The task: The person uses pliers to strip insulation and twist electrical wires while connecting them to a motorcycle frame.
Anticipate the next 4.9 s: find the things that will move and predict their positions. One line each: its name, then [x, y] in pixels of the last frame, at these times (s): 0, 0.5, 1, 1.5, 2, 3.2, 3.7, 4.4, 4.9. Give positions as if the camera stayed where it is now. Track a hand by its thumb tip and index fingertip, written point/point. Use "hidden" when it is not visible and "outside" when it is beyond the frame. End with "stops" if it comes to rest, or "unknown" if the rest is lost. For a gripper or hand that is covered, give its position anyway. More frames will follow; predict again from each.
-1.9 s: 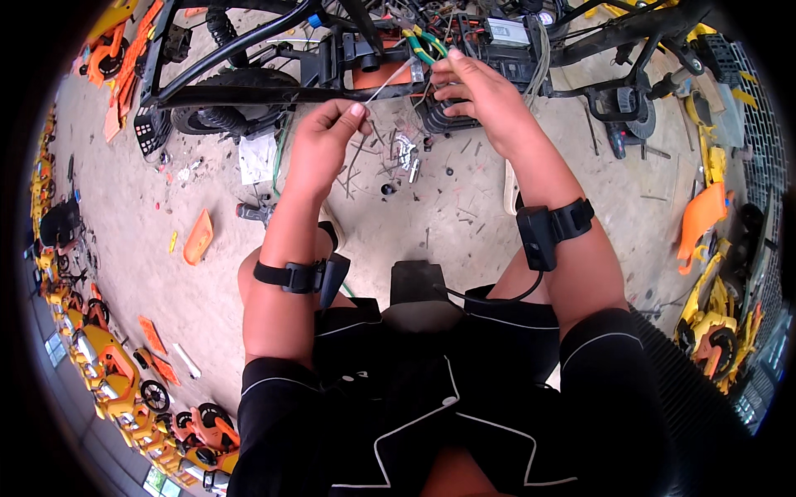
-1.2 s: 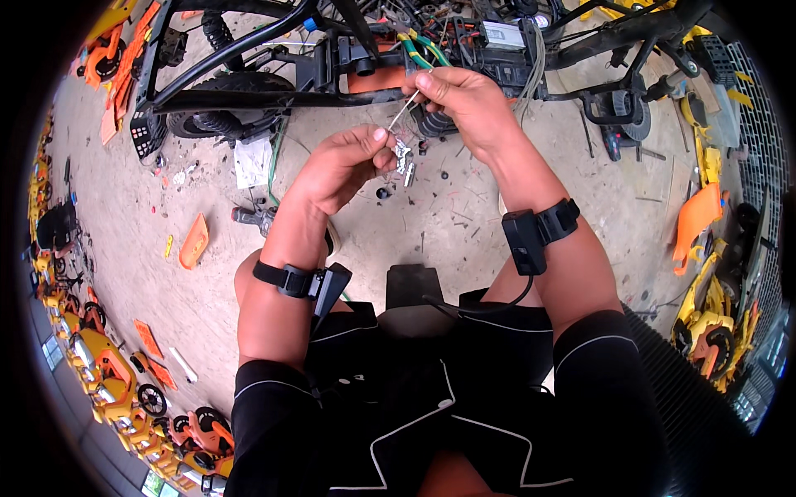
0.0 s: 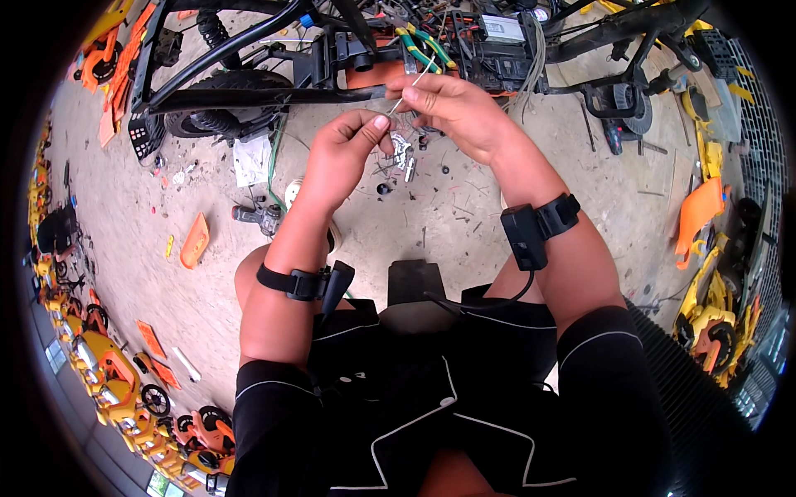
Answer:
thin electrical wire with bare silver strands: [399, 102] [400, 101] [401, 102] [401, 100] [402, 98] [414, 106] [408, 87] [419, 96] [417, 104]
right hand: [408, 90]/[392, 90] [398, 95]/[390, 101] [395, 88]/[390, 101] [390, 100]/[387, 110] [417, 72]/[395, 81] [437, 63]/[431, 74] [453, 54]/[419, 51] [450, 57]/[431, 59] [443, 65]/[443, 71]

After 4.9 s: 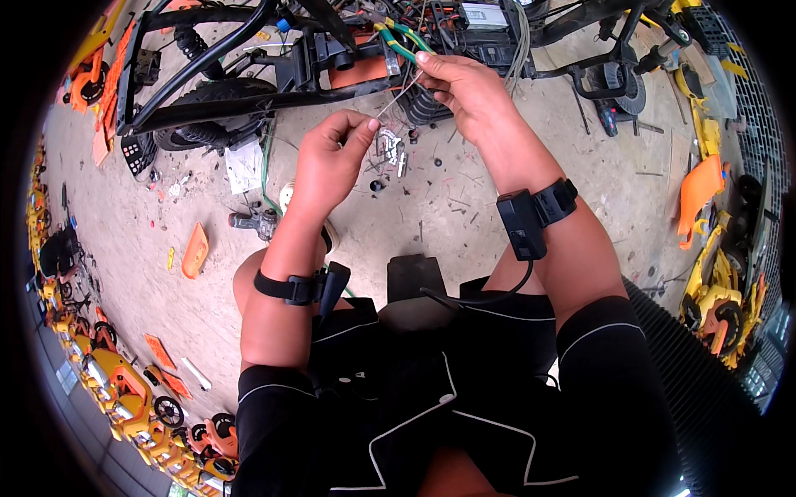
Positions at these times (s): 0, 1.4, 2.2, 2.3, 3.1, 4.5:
thin electrical wire with bare silver strands: [397, 98] [386, 90] [394, 103] [395, 102] [362, 90] [349, 107]
left hand: [376, 126]/[373, 132] [365, 117]/[370, 125] [367, 117]/[373, 113] [372, 119]/[379, 115] [335, 100]/[352, 108] [328, 92]/[348, 83]
right hand: [420, 57]/[421, 63] [426, 43]/[412, 49] [400, 63]/[405, 74] [398, 67]/[403, 77] [386, 82]/[387, 88] [358, 124]/[351, 131]

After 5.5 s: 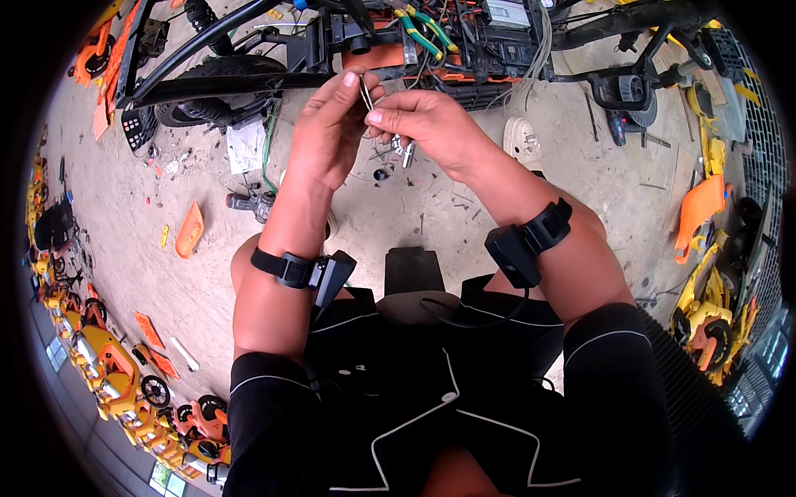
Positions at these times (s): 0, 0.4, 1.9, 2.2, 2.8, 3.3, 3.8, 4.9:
thin electrical wire with bare silver strands: [367, 96] [366, 105] [395, 94] [390, 90] [392, 84] [396, 89] [400, 94] [383, 93]
left hand: [345, 77]/[363, 71] [346, 82]/[356, 71] [389, 107]/[395, 106] [391, 110]/[388, 96] [379, 100]/[376, 92] [379, 102]/[388, 106] [383, 106]/[386, 107] [356, 104]/[361, 111]
right hand: [373, 117]/[367, 125] [370, 123]/[369, 130] [401, 85]/[400, 75] [411, 71]/[408, 69] [408, 70]/[404, 67] [417, 85]/[416, 69] [420, 85]/[428, 83] [417, 87]/[418, 71]

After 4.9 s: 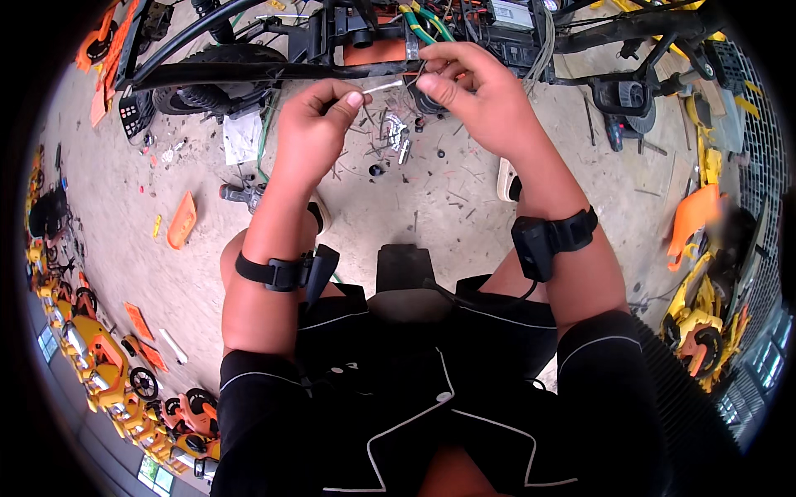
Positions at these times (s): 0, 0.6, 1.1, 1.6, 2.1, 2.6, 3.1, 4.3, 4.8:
thin electrical wire with bare silver strands: [386, 86] [391, 106] [388, 95] [386, 105] [400, 102] [388, 101] [389, 98] [382, 97] [390, 101]
left hand: [357, 96]/[362, 103] [368, 108]/[368, 111] [363, 103]/[366, 102] [364, 106]/[375, 122] [377, 107]/[378, 98] [362, 105]/[368, 118] [368, 103]/[372, 109] [356, 100]/[362, 114] [369, 109]/[369, 104]
right hand: [421, 80]/[422, 65] [405, 98]/[414, 115] [412, 77]/[410, 94] [407, 102]/[407, 88] [417, 93]/[422, 111] [412, 106]/[410, 84] [412, 103]/[415, 96] [407, 104]/[406, 84] [416, 95]/[417, 107]

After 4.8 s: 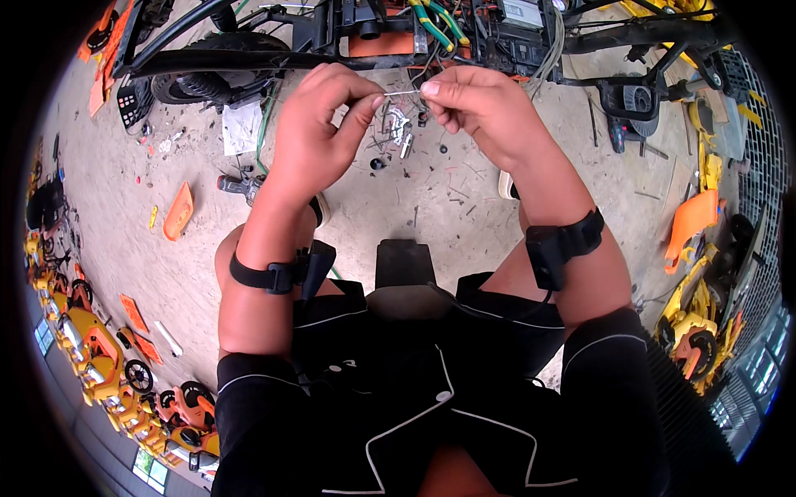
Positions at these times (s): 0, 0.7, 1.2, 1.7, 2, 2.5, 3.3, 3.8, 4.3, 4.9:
thin electrical wire with bare silver strands: [400, 93] [389, 109] [399, 107] [394, 106] [403, 112] [401, 114] [393, 106] [398, 114] [404, 118] [390, 114]
left hand: [378, 101]/[378, 96] [372, 92]/[399, 118] [389, 106]/[396, 123] [390, 111]/[390, 121] [389, 118]/[390, 109] [395, 120]/[397, 127] [385, 117]/[381, 122] [395, 121]/[393, 134] [397, 123]/[387, 118] [384, 109]/[386, 131]
right hand: [427, 89]/[427, 101] [415, 108]/[412, 95] [410, 111]/[410, 100] [403, 104]/[409, 99] [409, 104]/[411, 120] [411, 117]/[408, 101] [415, 103]/[414, 88] [404, 111]/[418, 109] [402, 94]/[421, 128] [398, 122]/[396, 110]

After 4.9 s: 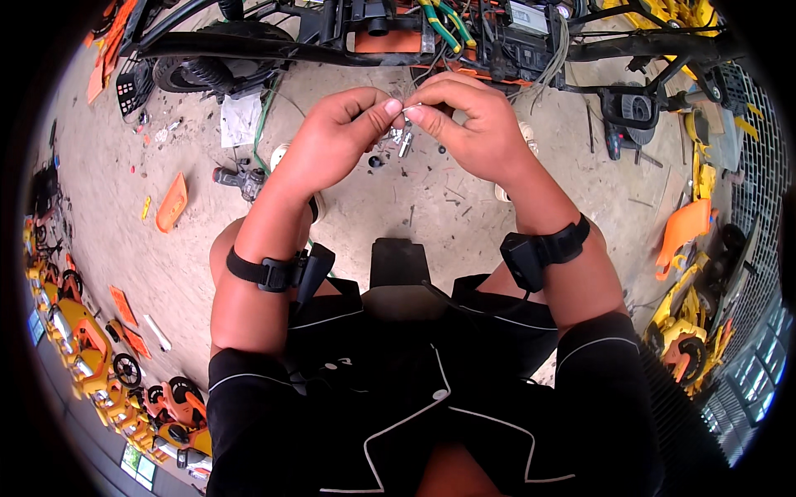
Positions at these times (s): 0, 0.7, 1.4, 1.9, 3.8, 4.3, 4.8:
thin electrical wire with bare silver strands: [404, 109] [418, 103] [412, 97] [419, 98] [402, 73] [393, 68] [399, 77]
left hand: [399, 104]/[397, 127] [406, 103]/[401, 114] [401, 94]/[395, 113] [403, 99]/[390, 100] [408, 77]/[417, 74] [397, 72]/[397, 66] [400, 88]/[392, 79]
right hand: [413, 118]/[410, 106] [425, 86]/[434, 120] [422, 88]/[429, 100] [428, 77]/[433, 112] [431, 63]/[418, 100] [414, 81]/[419, 69] [424, 83]/[429, 74]

